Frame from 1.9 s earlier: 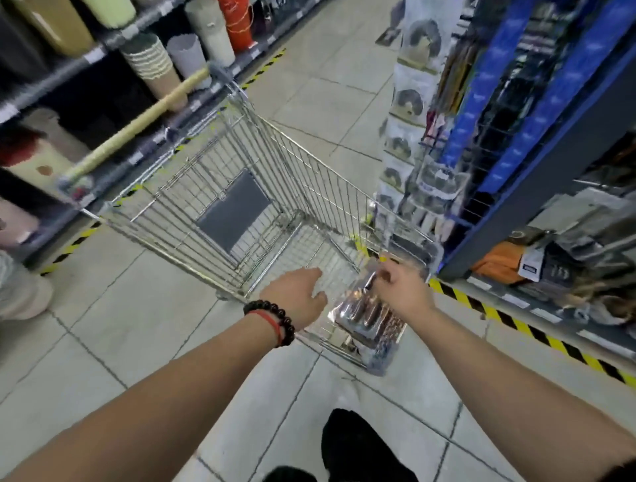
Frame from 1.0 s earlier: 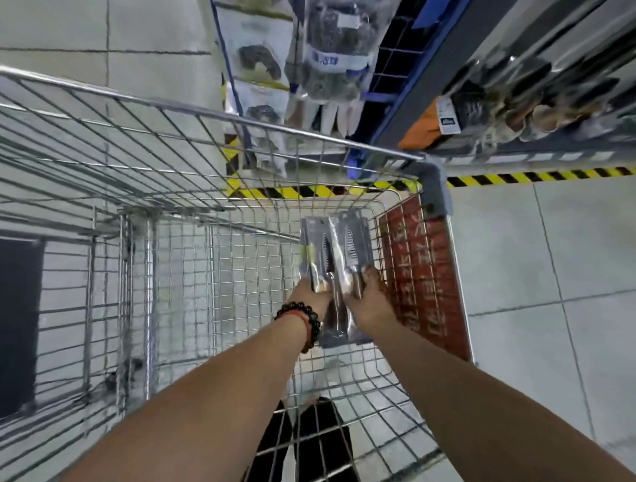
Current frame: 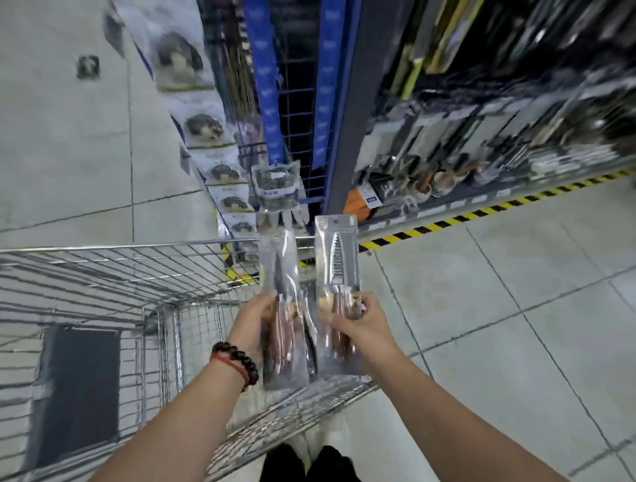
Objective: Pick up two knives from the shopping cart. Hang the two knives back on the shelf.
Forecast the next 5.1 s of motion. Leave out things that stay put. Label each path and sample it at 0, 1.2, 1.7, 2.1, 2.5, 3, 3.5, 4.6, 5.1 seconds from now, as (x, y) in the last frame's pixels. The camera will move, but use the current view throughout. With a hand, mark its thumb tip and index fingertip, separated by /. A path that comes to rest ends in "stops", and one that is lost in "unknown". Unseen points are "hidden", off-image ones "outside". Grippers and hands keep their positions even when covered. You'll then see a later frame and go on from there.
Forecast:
knife in grey packaging: (339, 295) outside outside outside outside outside outside outside outside
knife in grey packaging: (282, 308) outside outside outside (611, 36) (564, 40) (552, 31) (547, 40) (548, 44)
left hand: (279, 291)/(287, 298) outside outside outside/(604, 46) (627, 12)/(601, 21) (560, 17)/(555, 23) outside/(535, 30) (542, 27)/(541, 26) (543, 29)/(540, 27)
right hand: (320, 316)/(342, 300) outside outside outside (625, 22)/(613, 20) (570, 6)/(555, 35) outside/(556, 11) outside/(546, 7) outside

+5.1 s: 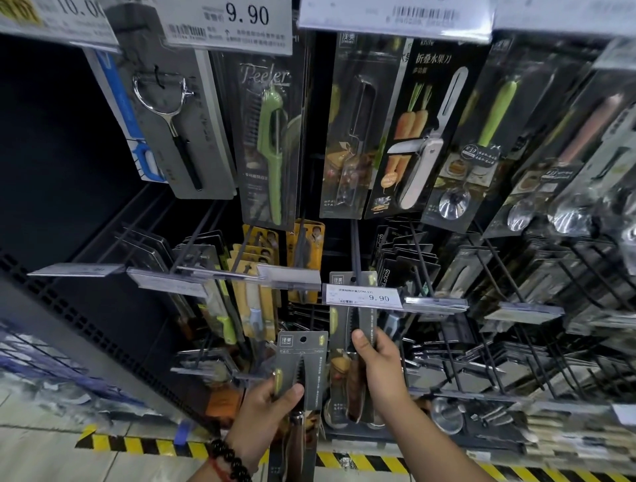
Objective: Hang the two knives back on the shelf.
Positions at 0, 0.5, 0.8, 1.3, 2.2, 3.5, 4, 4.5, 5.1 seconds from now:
knife in grey packaging: (352, 350) (351, 349) (347, 310) (343, 275) (343, 275) (343, 275) (343, 275) hidden hidden
knife in grey packaging: (297, 411) (290, 414) (286, 415) (311, 397) (346, 339) (349, 354) (344, 318) (344, 303) (344, 303)
left hand: (301, 382)/(307, 373) (293, 387)/(299, 383) (290, 387)/(296, 381) (316, 375)/(319, 372) (298, 296)/(287, 255) (299, 294)/(287, 255) (297, 295)/(287, 255) (293, 296)/(283, 258) (267, 424)/(266, 406)
right hand: (353, 330)/(350, 323) (354, 333)/(350, 329) (351, 301)/(347, 298) (359, 322)/(353, 321) (363, 304)/(354, 302) (366, 303)/(357, 298) (359, 280)/(360, 287) (362, 320)/(358, 320) (313, 388)/(312, 373)

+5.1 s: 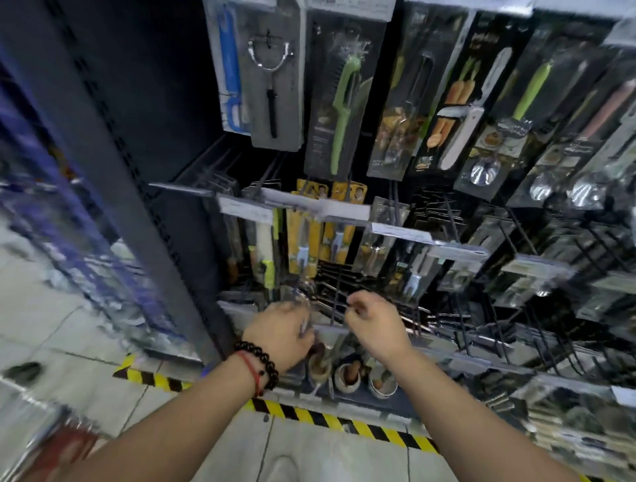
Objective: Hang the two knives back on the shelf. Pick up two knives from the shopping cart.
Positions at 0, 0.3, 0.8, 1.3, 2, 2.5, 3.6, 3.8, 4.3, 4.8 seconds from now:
left hand: (311, 326)/(309, 318) (218, 435)/(214, 420) outside unknown
right hand: (348, 309)/(346, 300) (249, 388)/(246, 383) outside outside outside outside outside outside outside unknown

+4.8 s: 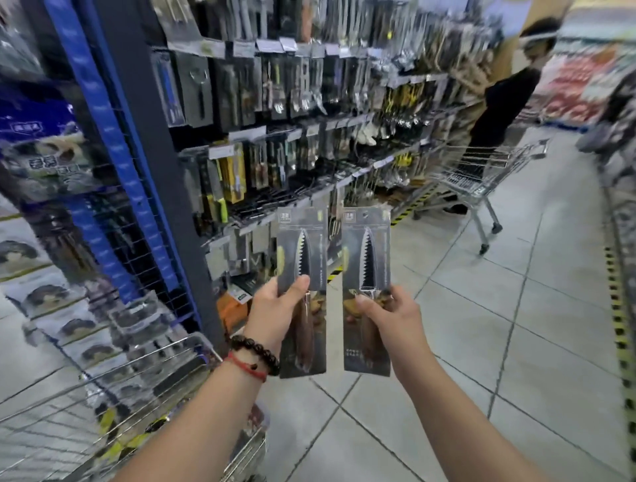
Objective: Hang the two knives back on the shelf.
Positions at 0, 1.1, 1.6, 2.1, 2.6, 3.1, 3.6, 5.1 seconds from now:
knife in grey packaging: (367, 292) (381, 178) (343, 161) (304, 165) (288, 164) (285, 166) (278, 162) (266, 138)
knife in grey packaging: (302, 292) (344, 184) (320, 172) (297, 177) (286, 180) (287, 179) (285, 185) (283, 160)
left hand: (307, 278)/(308, 274) (347, 171)/(340, 176) (321, 161)/(316, 166) (295, 171)/(295, 175) (285, 178)/(282, 179) (289, 172)/(282, 183) (285, 185)/(282, 186) (261, 143)/(251, 130)
right hand: (357, 297)/(363, 288) (376, 182)/(378, 176) (340, 159)/(343, 154) (303, 166)/(300, 161) (285, 165)/(283, 159) (284, 167)/(282, 162) (277, 164)/(274, 163) (277, 148)/(281, 150)

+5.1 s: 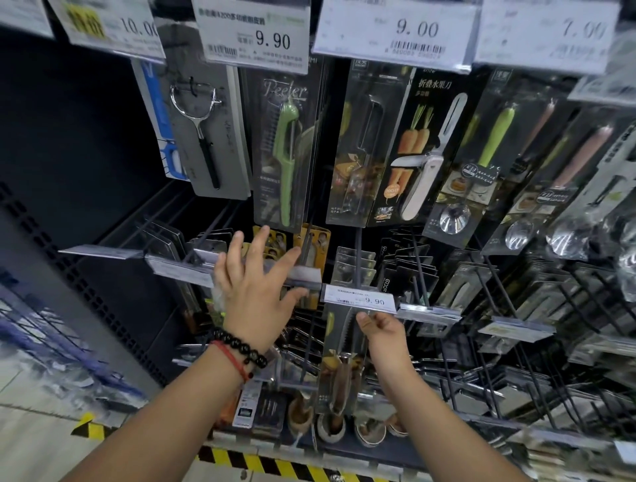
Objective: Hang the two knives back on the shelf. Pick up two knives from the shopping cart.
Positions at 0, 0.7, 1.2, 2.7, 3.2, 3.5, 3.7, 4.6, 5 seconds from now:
knife in grey packaging: (343, 353) (347, 305) (351, 296) stops
left hand: (300, 292)/(293, 254) (299, 291)/(292, 253) (299, 382)/(296, 345) unknown
right hand: (358, 313)/(360, 326) (365, 294)/(360, 293) (362, 351)/(355, 349) unknown

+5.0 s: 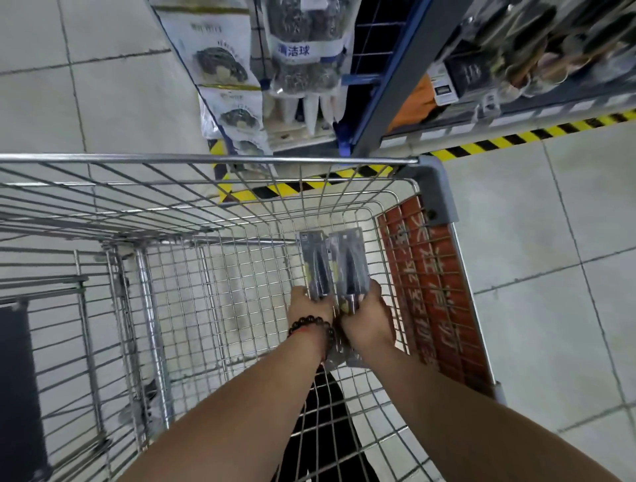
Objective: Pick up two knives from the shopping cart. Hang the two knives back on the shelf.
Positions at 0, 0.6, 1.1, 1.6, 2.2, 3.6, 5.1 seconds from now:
knife in grey packaging: (351, 295) (486, 318) hidden hidden hidden outside outside
knife in grey packaging: (320, 295) (349, 278) hidden hidden hidden outside outside
left hand: (335, 293)/(320, 295) (372, 280)/(334, 246) unknown
right hand: (345, 321)/(362, 286) (443, 355)/(477, 302) unknown

